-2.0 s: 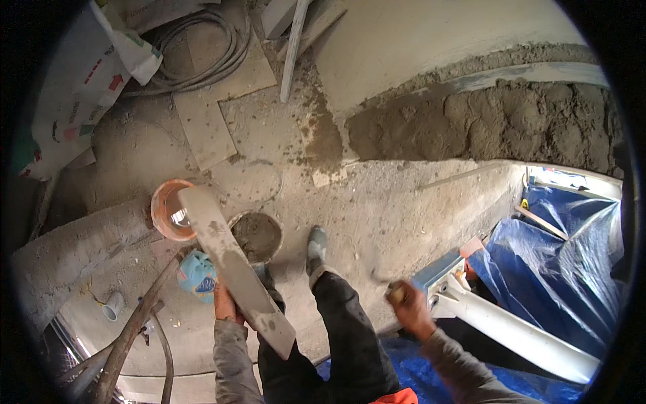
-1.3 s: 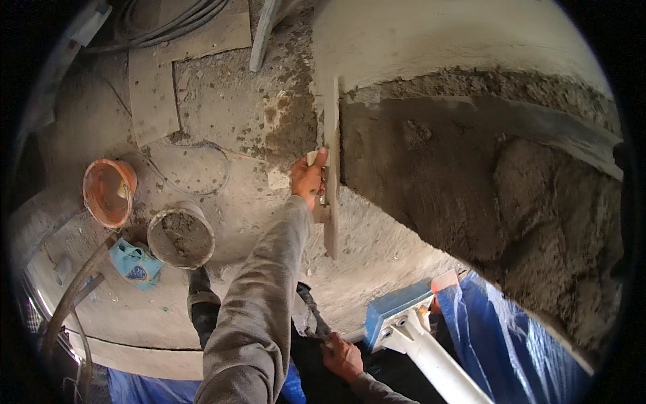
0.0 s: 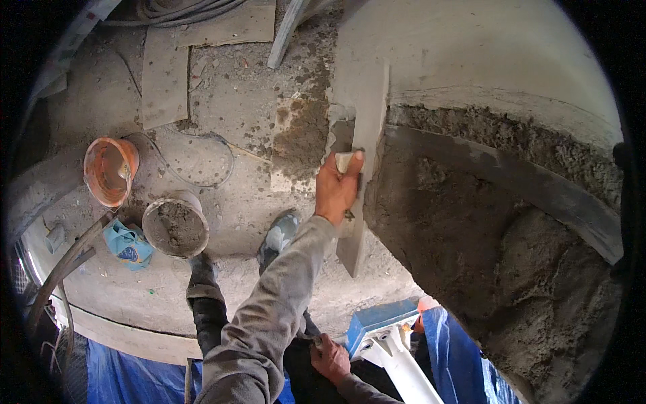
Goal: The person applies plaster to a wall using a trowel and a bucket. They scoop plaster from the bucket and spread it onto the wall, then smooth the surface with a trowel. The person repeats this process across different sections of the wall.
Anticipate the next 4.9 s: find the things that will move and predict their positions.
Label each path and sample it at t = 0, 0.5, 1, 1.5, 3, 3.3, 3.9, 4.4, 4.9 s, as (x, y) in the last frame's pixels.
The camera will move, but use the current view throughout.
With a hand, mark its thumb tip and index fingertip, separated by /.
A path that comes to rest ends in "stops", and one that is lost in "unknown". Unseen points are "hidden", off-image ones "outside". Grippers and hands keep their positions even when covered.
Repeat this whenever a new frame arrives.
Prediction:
long wooden plastering float: (364, 170) (371, 186) (406, 202) (484, 268) (164, 229) (157, 215) (326, 188) (337, 185) (353, 201)
pointed steel trowel: (307, 329) (306, 333) (285, 300) (289, 308) (346, 307) (331, 315) (292, 313) (297, 316) (305, 321)
left hand: (360, 156)/(355, 161) (367, 170)/(365, 177) (401, 193)/(392, 205) (486, 274)/(463, 272) (180, 245)/(168, 235) (163, 237)/(152, 227) (319, 175)/(317, 179) (330, 171)/(327, 181) (348, 189)/(342, 192)
right hand: (312, 347)/(320, 338) (311, 344)/(319, 335) (309, 344)/(316, 334) (306, 341)/(315, 334) (356, 334)/(359, 335) (340, 339)/(345, 337) (301, 338)/(309, 335) (305, 335)/(313, 333) (304, 330)/(313, 328)

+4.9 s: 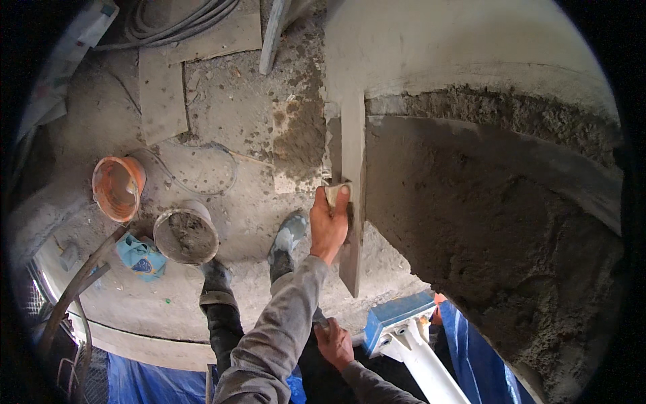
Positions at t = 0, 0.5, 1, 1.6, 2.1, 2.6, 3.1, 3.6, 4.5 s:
long wooden plastering float: (351, 194) (384, 195) (388, 187) (349, 204) (349, 190) (414, 228) (450, 244) (337, 182) (545, 315)
pointed steel trowel: (317, 318) (299, 292) (303, 290) (298, 279) (318, 314) (299, 293) (296, 294) (317, 315) hidden
left hand: (345, 182)/(341, 187) (377, 193)/(365, 194) (386, 190)/(374, 192) (333, 220)/(338, 221) (341, 175)/(339, 183) (410, 230)/(402, 234) (427, 298)/(418, 275) (332, 165)/(331, 174) (544, 338)/(522, 319)
right hand: (316, 326)/(326, 325) (315, 331)/(325, 322) (316, 327)/(324, 317) (309, 324)/(318, 318) (318, 325)/(326, 322) (316, 327)/(324, 317) (311, 325)/(321, 318) (317, 326)/(326, 323) (390, 342)/(393, 336)

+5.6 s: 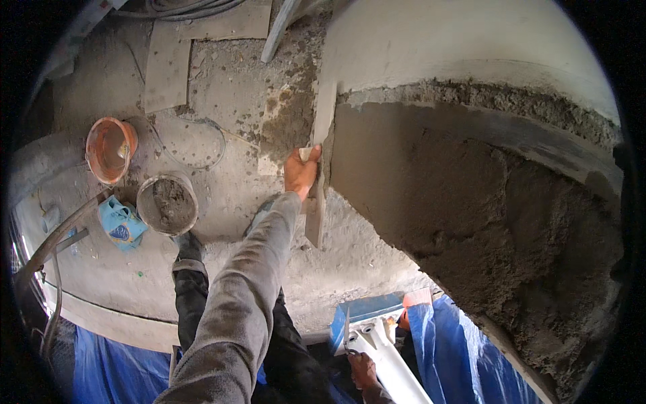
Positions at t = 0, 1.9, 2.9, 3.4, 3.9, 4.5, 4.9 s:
long wooden plastering float: (319, 165) (513, 347) (157, 212) (221, 190) (316, 162) (351, 195) (417, 227)
pointed steel trowel: (346, 333) (357, 315) (312, 303) (310, 313) (341, 320) (348, 315) (373, 332)
left hand: (317, 149)/(311, 157) (476, 382)/(456, 362) (166, 232)/(155, 214) (207, 182)/(207, 186) (309, 147)/(303, 153) (347, 171)/(340, 179) (418, 206)/(396, 211)
right hand: (349, 363)/(350, 357) (356, 354)/(361, 352) (324, 323)/(324, 329) (320, 342)/(324, 343) (351, 345)/(351, 351) (358, 336)/(360, 339) (377, 333)/(377, 335)

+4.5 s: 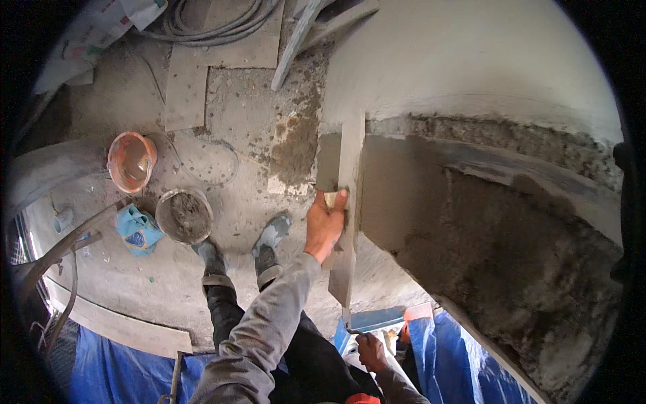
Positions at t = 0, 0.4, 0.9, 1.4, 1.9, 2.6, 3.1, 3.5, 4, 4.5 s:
long wooden plastering float: (347, 210) (400, 238) (324, 224) (337, 191) (485, 291) (152, 298) (142, 324) (135, 319) (145, 308) (141, 301)
pointed steel trowel: (347, 319) (371, 336) (364, 318) (361, 330) (304, 340) (192, 340) (179, 273) (214, 252) (196, 216) (191, 232)
left hand: (343, 190)/(339, 196) (393, 214)/(378, 220) (315, 214)/(317, 220) (335, 170)/(333, 180) (435, 330)/(424, 311) (156, 282)/(166, 287) (140, 302)/(153, 310) (133, 304)/(146, 307) (148, 307)/(158, 310) (146, 303)/(154, 305)
right hand: (356, 338)/(358, 342) (374, 336)/(374, 339) (373, 340)/(373, 348) (369, 355)/(368, 363) (369, 345)/(368, 351) (223, 363)/(214, 353) (181, 282)/(185, 269) (215, 282)/(222, 271) (195, 232)/(201, 227) (192, 248)/(194, 242)

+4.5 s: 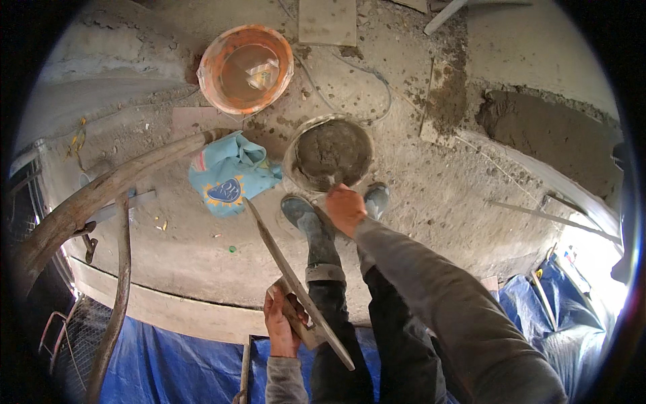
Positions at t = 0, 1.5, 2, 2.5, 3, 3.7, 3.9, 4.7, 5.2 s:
long wooden plastering float: (297, 288) (270, 67) (275, 43) stops
pointed steel trowel: (331, 178) (427, 228) (435, 253) (473, 290) hidden hidden hidden hidden hidden
gray plaster bucket: (329, 155) (329, 155) (329, 162) (468, 270) hidden hidden hidden hidden hidden
left hand: (275, 287)/(286, 288) (238, 103)/(244, 98) (294, 166)/(282, 159) (386, 275)/(384, 247) unknown
right hand: (331, 200)/(333, 192) (422, 263)/(427, 251) (428, 289)/(434, 279) (470, 309)/(468, 301) unknown

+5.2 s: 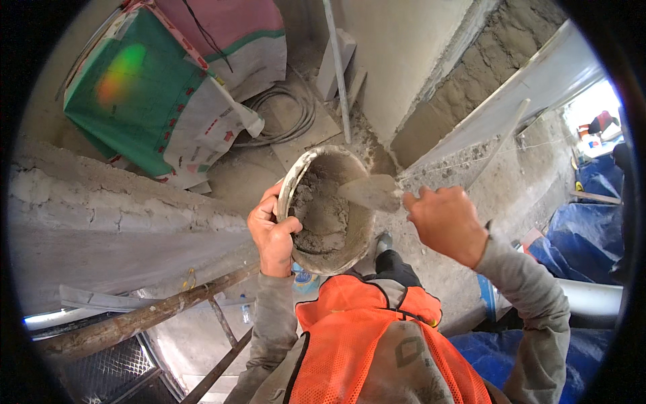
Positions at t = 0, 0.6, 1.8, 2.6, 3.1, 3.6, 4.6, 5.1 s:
pointed steel trowel: (378, 194) (351, 230) (378, 208) (494, 98) (373, 204) (357, 236) (371, 210) (458, 126)
gray plaster bucket: (326, 210) (332, 203) (336, 199) (325, 208) (355, 199) (359, 207) (337, 188) (312, 202)
left hand: (294, 223)/(293, 211) (300, 217)/(290, 212) (299, 217)/(294, 209) (287, 230)/(280, 205) (314, 203)/(307, 171) (342, 195)/(338, 191) (310, 190)/(305, 184) (285, 217)/(279, 213)
right hand: (413, 222)/(418, 211) (390, 255)/(391, 245) (412, 239)/(419, 223) (503, 120)/(509, 117) (394, 230)/(397, 220) (387, 266)/(385, 247) (408, 233)/(409, 216) (455, 127)/(458, 130)

